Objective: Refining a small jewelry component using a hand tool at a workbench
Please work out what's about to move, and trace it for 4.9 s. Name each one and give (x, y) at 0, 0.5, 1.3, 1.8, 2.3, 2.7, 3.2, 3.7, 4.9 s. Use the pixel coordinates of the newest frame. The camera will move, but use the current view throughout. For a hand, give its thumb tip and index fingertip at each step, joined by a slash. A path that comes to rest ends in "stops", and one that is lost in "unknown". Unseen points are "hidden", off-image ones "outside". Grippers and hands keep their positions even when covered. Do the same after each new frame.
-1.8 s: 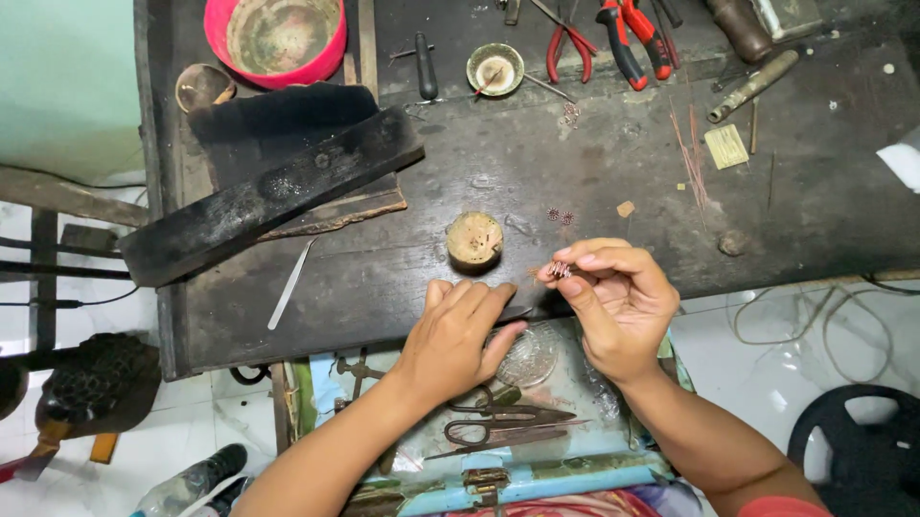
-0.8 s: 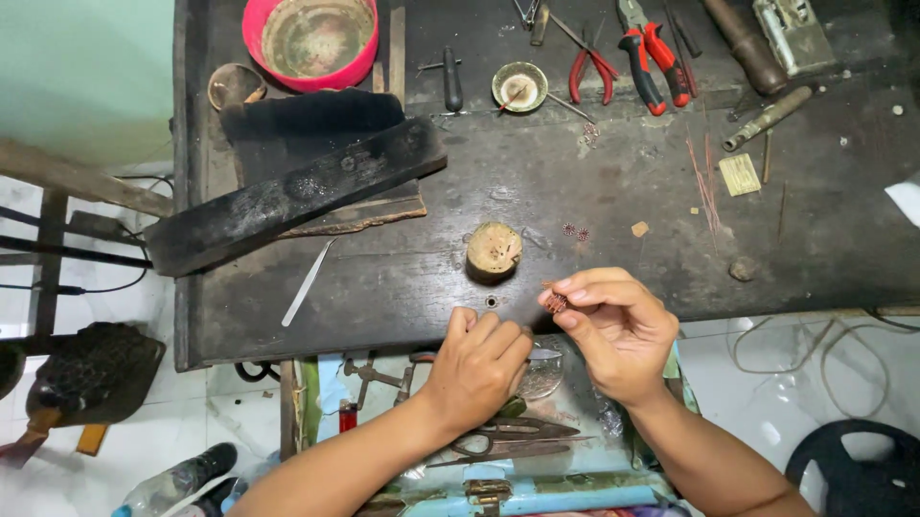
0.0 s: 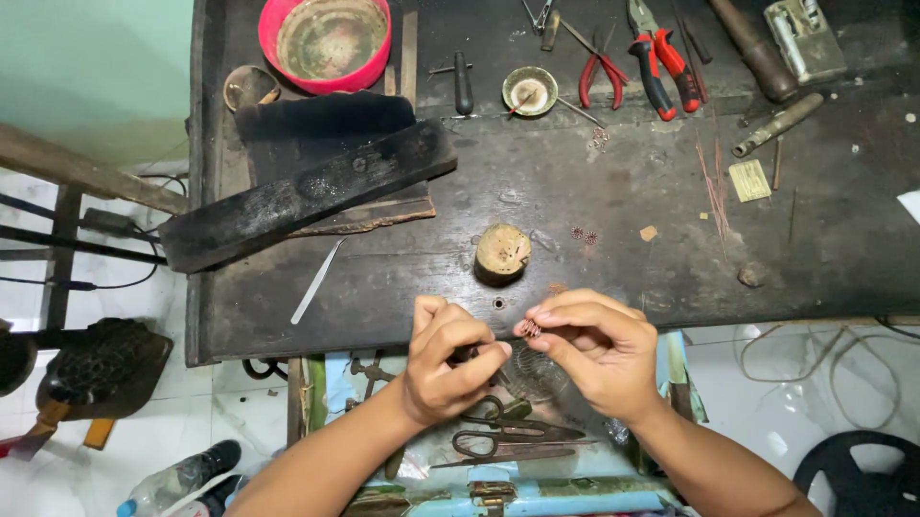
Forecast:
small copper chain piece: (529, 330) (516, 343) (549, 315) (545, 318) (546, 317) (542, 324) (534, 344) stops
small dark pliers with red handles: (463, 353) (465, 360) hidden hidden hidden (497, 375) (501, 375) stops
left hand: (498, 356)/(510, 359) (498, 365)/(512, 365) (504, 357)/(527, 330) (510, 354)/(524, 324) (510, 352)/(523, 324) (516, 371)/(523, 346) (525, 377)/(535, 370) (525, 378)/(537, 371) (531, 373)/(537, 380)
right hand: (528, 338)/(537, 323) (514, 351)/(522, 336) (555, 323)/(561, 314) (547, 324)/(556, 315) (548, 325)/(556, 314) (550, 335)/(561, 311) (540, 352)/(551, 350) (542, 348)/(549, 351) (544, 341)/(549, 346)

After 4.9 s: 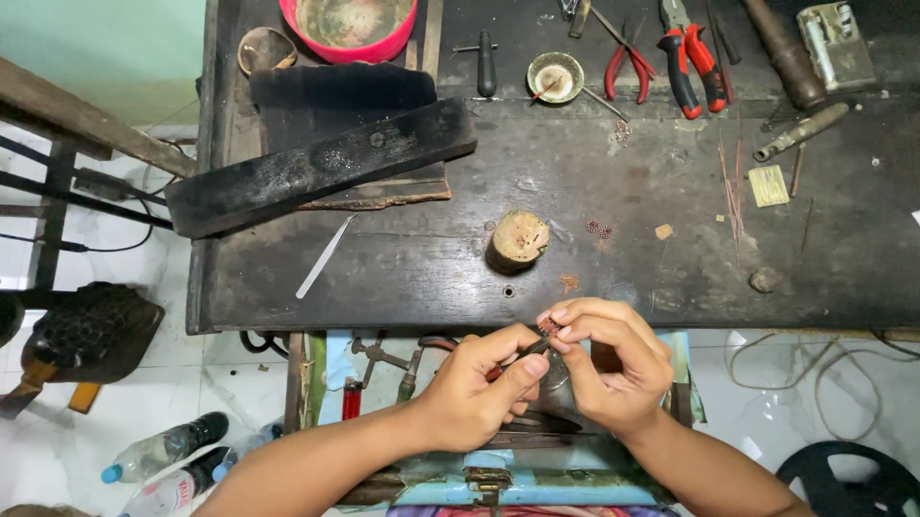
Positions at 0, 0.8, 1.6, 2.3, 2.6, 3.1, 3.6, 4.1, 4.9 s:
small copper chain piece: (549, 327) (549, 325) (549, 323) (548, 326) (549, 329) (545, 328) (545, 329) (545, 332) (566, 337)
small dark pliers with red handles: (515, 358) (516, 356) (516, 353) (514, 355) (515, 363) (515, 360) (516, 361) (515, 363) (515, 378)
left hand: (542, 362)/(546, 370) (540, 359)/(545, 370) (540, 358)/(533, 375) (541, 359)/(541, 372) (541, 373)/(538, 387) (539, 369)/(545, 383) (540, 370)/(549, 382) (540, 374)/(549, 382) (541, 390)/(548, 377)
right hand: (559, 331)/(564, 337) (561, 330)/(562, 333) (561, 329)/(562, 332) (562, 329)/(563, 337) (558, 335)/(565, 339) (557, 338)/(561, 328) (557, 335)/(560, 340) (558, 339)/(561, 339) (571, 344)/(585, 343)

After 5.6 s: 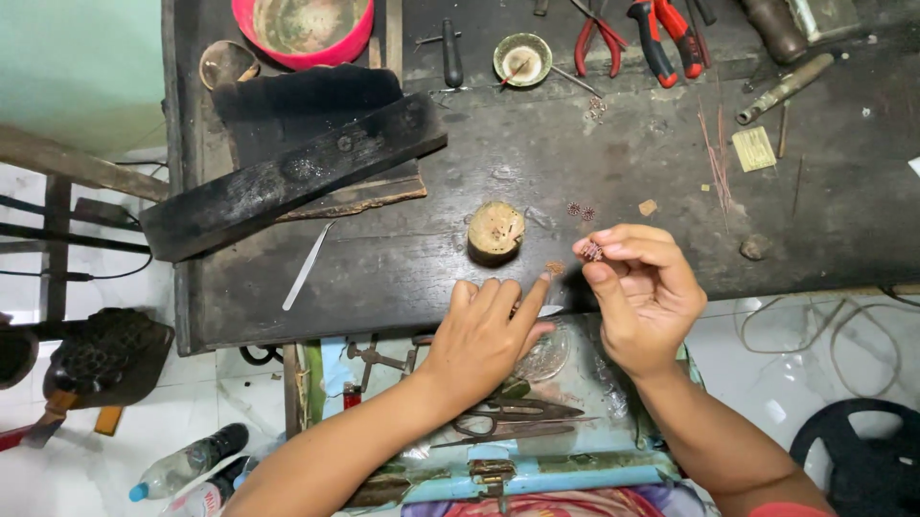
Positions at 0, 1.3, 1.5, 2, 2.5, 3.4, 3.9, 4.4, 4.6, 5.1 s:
small copper chain piece: (591, 251) (528, 309) (522, 319) (547, 293) (551, 292) (542, 296) (543, 298) (545, 304) (545, 301) (532, 316)
small dark pliers with red handles: (520, 309) hidden hidden (498, 338) hidden hidden hidden hidden hidden (498, 356)
left hand: (548, 319)/(545, 280) (498, 354)/(503, 337) (496, 356)/(503, 339) (503, 343)/(505, 330) (515, 337)/(526, 313) (508, 336)/(516, 312) (507, 338)/(515, 319) (514, 344)/(518, 329) (514, 343)/(516, 328) (519, 361)/(534, 345)
right hand: (595, 262)/(615, 255) (528, 324)/(544, 310) (522, 332)/(536, 320) (548, 311)/(563, 294) (552, 308)/(570, 291) (544, 308)/(558, 296) (544, 310)/(558, 298) (544, 312)/(561, 303) (545, 312)/(556, 303) (543, 323)/(548, 318)

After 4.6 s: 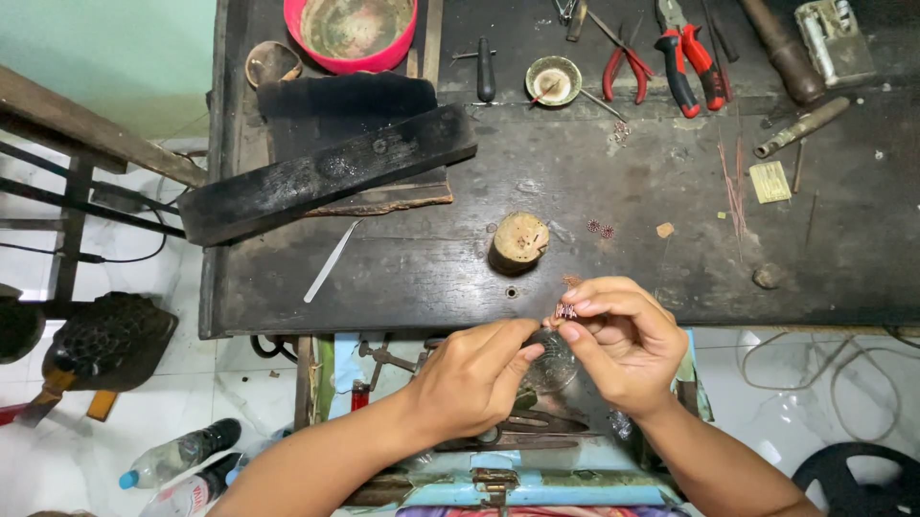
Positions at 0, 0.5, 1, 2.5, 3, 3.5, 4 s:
small copper chain piece: (566, 312) (554, 325) (549, 333) (552, 330) stops
left hand: (534, 350)/(537, 336) (540, 367)/(554, 354) (539, 364)/(544, 362) (543, 365)/(536, 381) (544, 363)/(533, 382) (545, 362)/(538, 379) (544, 363)/(540, 377)
right hand: (565, 323)/(578, 314) (564, 332)/(569, 328) (557, 339)/(564, 340) (562, 337)/(566, 340) stops

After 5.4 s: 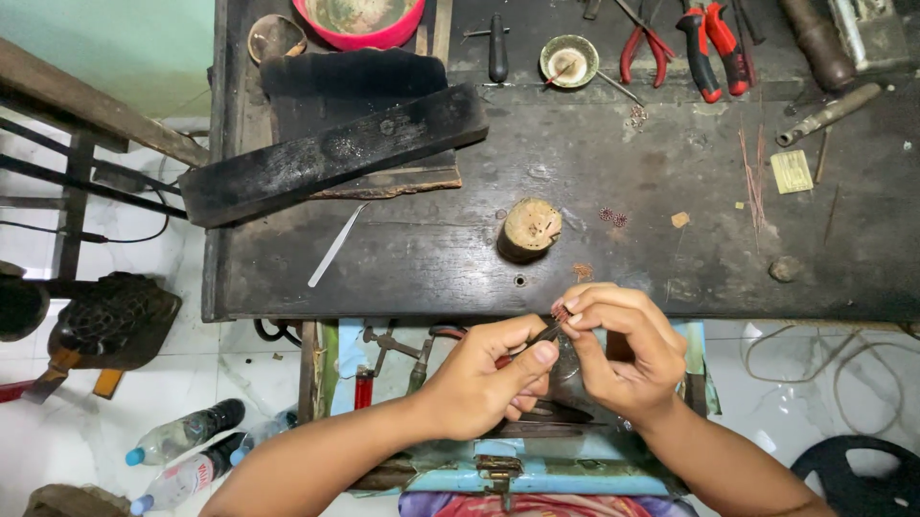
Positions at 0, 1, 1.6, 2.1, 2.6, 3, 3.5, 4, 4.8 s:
small copper chain piece: (561, 313) (559, 319) (557, 319) (558, 321) (567, 332) (564, 334) (568, 332) (572, 323) (562, 333)
small dark pliers with red handles: (528, 345) (525, 351) (526, 350) (527, 352) (529, 363) stops
left hand: (554, 350)/(542, 369) (554, 358)/(550, 373) (552, 360)/(542, 375) (556, 362)/(541, 377) (559, 374)/(567, 372) (557, 378)/(568, 374) (559, 381)/(567, 376) (556, 375)/(571, 370) (554, 375)/(570, 368)
right hand: (572, 318)/(575, 321) (569, 327)/(573, 327) (569, 326)/(572, 328) (571, 323)/(573, 331) (576, 343)/(583, 346) (576, 343)/(583, 346) (587, 336)/(612, 332) (587, 330)/(612, 322) (572, 338)/(580, 341)

